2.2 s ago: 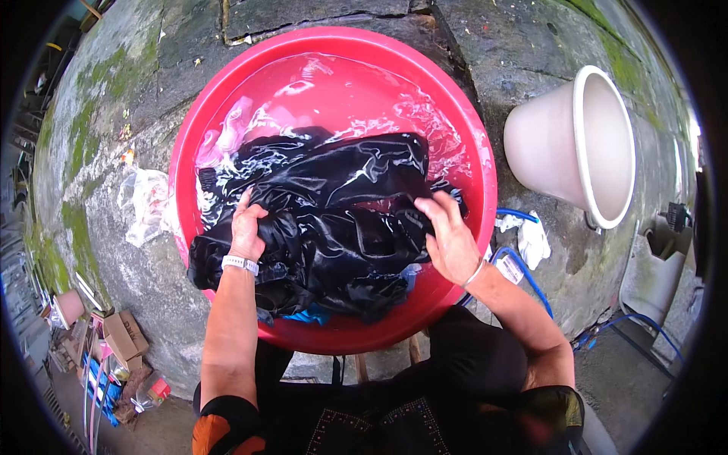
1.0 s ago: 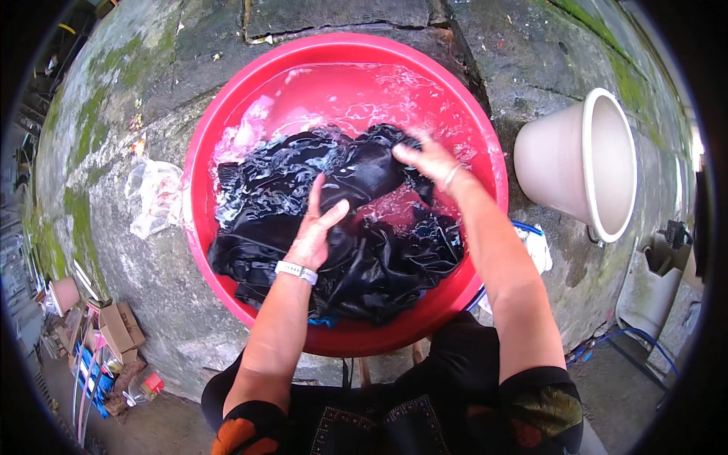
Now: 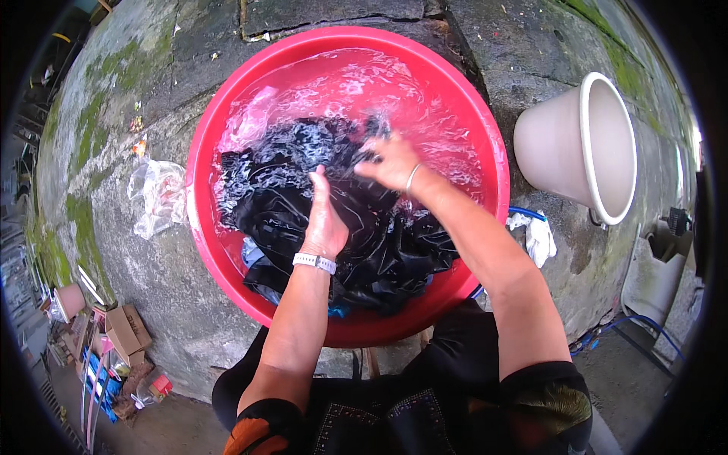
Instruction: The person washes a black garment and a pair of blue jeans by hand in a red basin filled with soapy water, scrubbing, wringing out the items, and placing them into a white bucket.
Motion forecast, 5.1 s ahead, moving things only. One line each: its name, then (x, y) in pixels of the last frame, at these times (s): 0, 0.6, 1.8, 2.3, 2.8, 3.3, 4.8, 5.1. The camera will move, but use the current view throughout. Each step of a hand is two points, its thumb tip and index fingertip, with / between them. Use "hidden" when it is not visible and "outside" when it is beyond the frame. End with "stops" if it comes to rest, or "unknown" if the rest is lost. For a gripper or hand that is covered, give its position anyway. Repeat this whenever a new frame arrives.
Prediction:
left hand: (312, 173)/(329, 164) (340, 164)/(361, 160) (327, 181)/(318, 171) (296, 193)/(281, 189) (309, 172)/(326, 164) (282, 188)/(311, 180) (302, 159)/(334, 152) (289, 181)/(315, 172)
right hand: (358, 171)/(366, 149) (366, 123)/(380, 123) (394, 129)/(415, 108) (293, 219)/(301, 212) (375, 141)/(393, 116) (284, 218)/(296, 208) (355, 156)/(364, 140) (285, 239)/(295, 226)

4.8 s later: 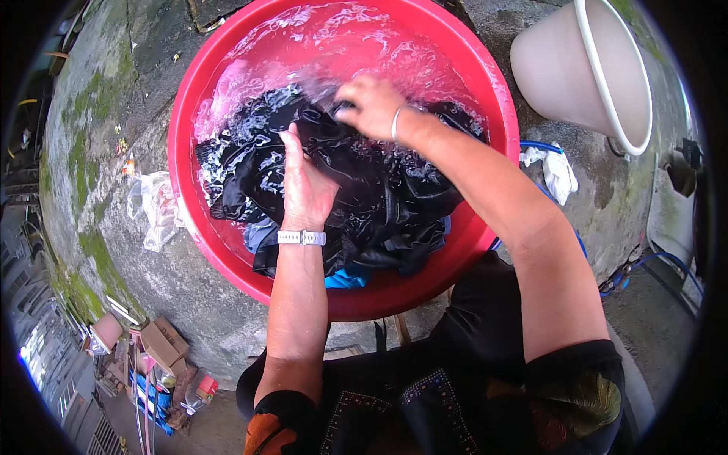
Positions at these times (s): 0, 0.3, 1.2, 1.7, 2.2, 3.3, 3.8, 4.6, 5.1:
black garment: (339, 176) (322, 173) (319, 158) (339, 143) (339, 145) (317, 148) (288, 169) (308, 151) (287, 163)
left hand: (274, 133)/(311, 116) (271, 159)/(297, 142) (371, 180)/(347, 122) (382, 190)/(372, 167) (328, 191)/(326, 179) (320, 197)/(299, 172) (281, 171)/(327, 153) (326, 151)/(329, 140) (304, 164)/(326, 158)
right hand: (336, 115)/(344, 96) (275, 222)/(282, 206) (433, 128)/(427, 106) (418, 44)/(419, 54) (415, 94)/(423, 55) (414, 128)/(407, 103) (313, 244)/(323, 214) (383, 135)/(393, 112) (295, 193)/(310, 184)

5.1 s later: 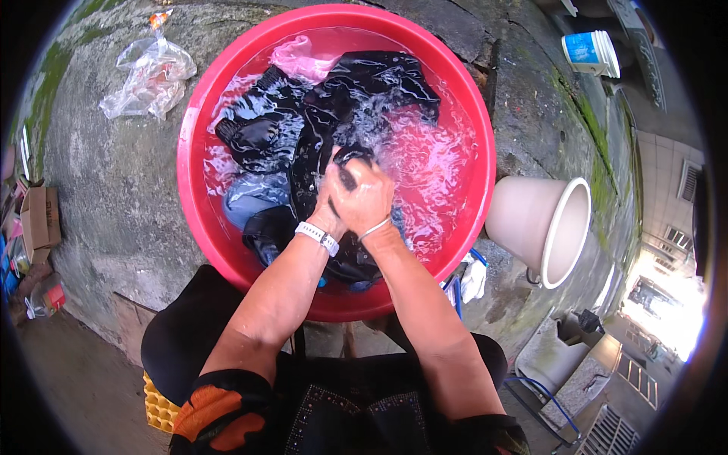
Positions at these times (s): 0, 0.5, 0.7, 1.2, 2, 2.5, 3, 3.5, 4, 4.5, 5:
left hand: (332, 153)/(354, 162) (330, 133)/(353, 149) (338, 129)/(365, 141) (352, 154)/(365, 166) (324, 139)/(353, 158) (371, 148)/(374, 162) (329, 134)/(356, 154) (369, 155)/(382, 169) (338, 138)/(362, 152) (351, 167)/(367, 173) (364, 149)/(367, 151)
right hand: (329, 169)/(342, 172) (445, 159)/(453, 159) (378, 172)/(386, 166) (363, 142)/(372, 152) (317, 194)/(329, 185) (432, 151)/(442, 155) (331, 195)/(343, 187) (393, 149)/(404, 155) (349, 196)/(357, 183) (367, 163)/(377, 170) (386, 178)/(396, 165)

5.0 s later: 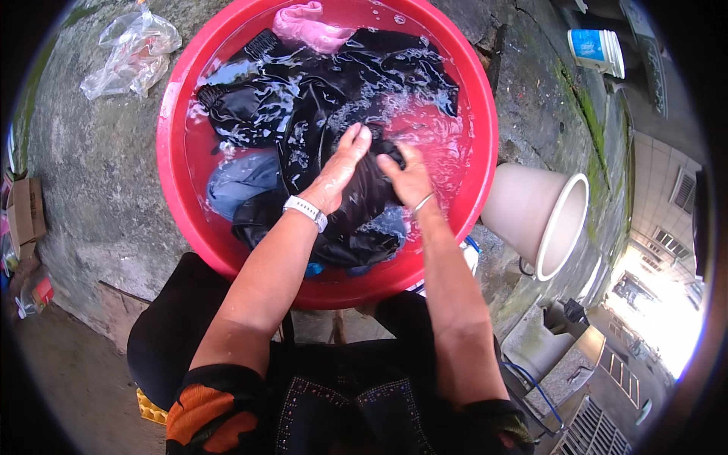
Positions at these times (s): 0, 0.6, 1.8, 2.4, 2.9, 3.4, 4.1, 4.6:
black garment: (330, 131) (328, 132) (361, 152) (376, 151) (354, 154) (370, 154) (362, 167) (377, 171)
left hand: (361, 128)/(362, 130) (354, 138)/(371, 152) (294, 181)/(298, 162) (364, 160)/(356, 112) (348, 145)/(340, 115) (334, 91)/(365, 110) (351, 126)/(363, 129) (360, 192)/(351, 138)
right hand: (382, 158)/(393, 146) (374, 144)/(383, 153) (432, 267)/(437, 250) (454, 153)/(454, 145) (395, 150)/(405, 123) (342, 176)/(353, 162) (375, 126)/(374, 135) (441, 156)/(440, 151)

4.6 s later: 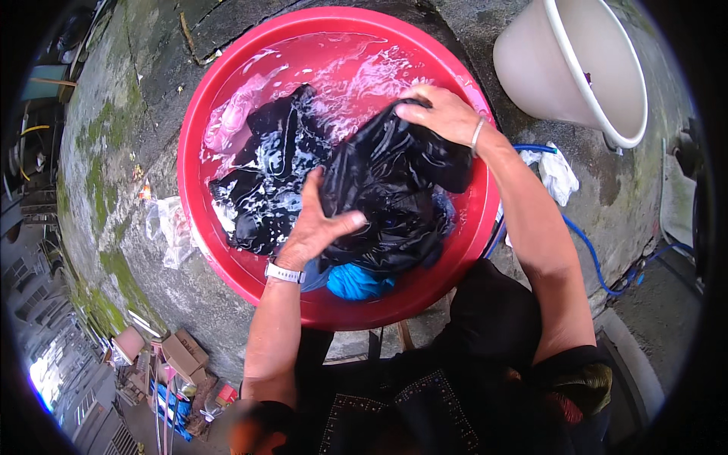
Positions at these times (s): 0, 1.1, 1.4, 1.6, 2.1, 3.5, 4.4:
black garment: (358, 182) (321, 161) (326, 181) (330, 184) (335, 187) (337, 195) (329, 189)
left hand: (353, 213)/(325, 173) (275, 254)/(259, 229) (289, 244)/(280, 232) (271, 154)/(251, 151) (283, 156)/(311, 148) (261, 200)/(293, 184) (274, 250)/(268, 266)
right hand: (400, 116)/(407, 106) (393, 182)/(408, 155) (397, 175)/(400, 143) (332, 130)/(357, 87) (316, 146)/(319, 121) (270, 263)/(275, 243) (432, 181)/(443, 177)

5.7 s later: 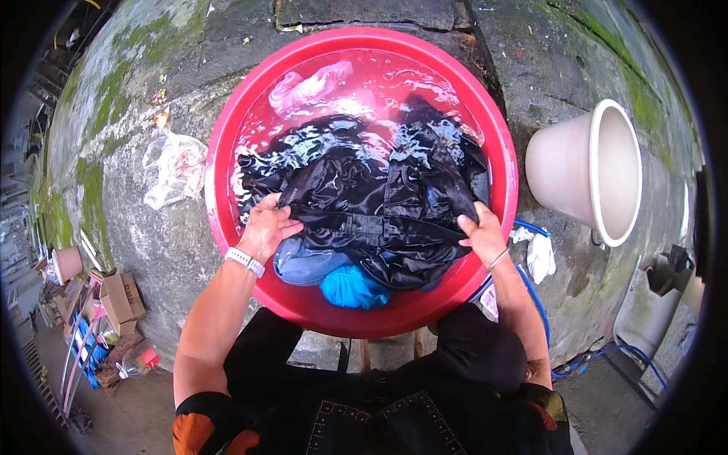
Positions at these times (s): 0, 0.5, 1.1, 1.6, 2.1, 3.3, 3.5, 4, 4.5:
black garment: (366, 199) (372, 186) (379, 194) (387, 184) (382, 235) (374, 244) (385, 243) (385, 234) (384, 243)
left hand: (287, 206)/(292, 197) (307, 139)/(300, 136) (357, 198)/(362, 177) (283, 176)/(288, 164) (290, 243)/(301, 232) (310, 296)/(327, 286) (309, 304)/(329, 300) (371, 275)/(344, 258) (400, 342)/(406, 317)
right hand: (459, 218)/(461, 207) (483, 144)/(486, 135) (403, 185)/(394, 172) (518, 199)/(506, 183) (502, 239)/(482, 215) (464, 298)/(458, 276) stops

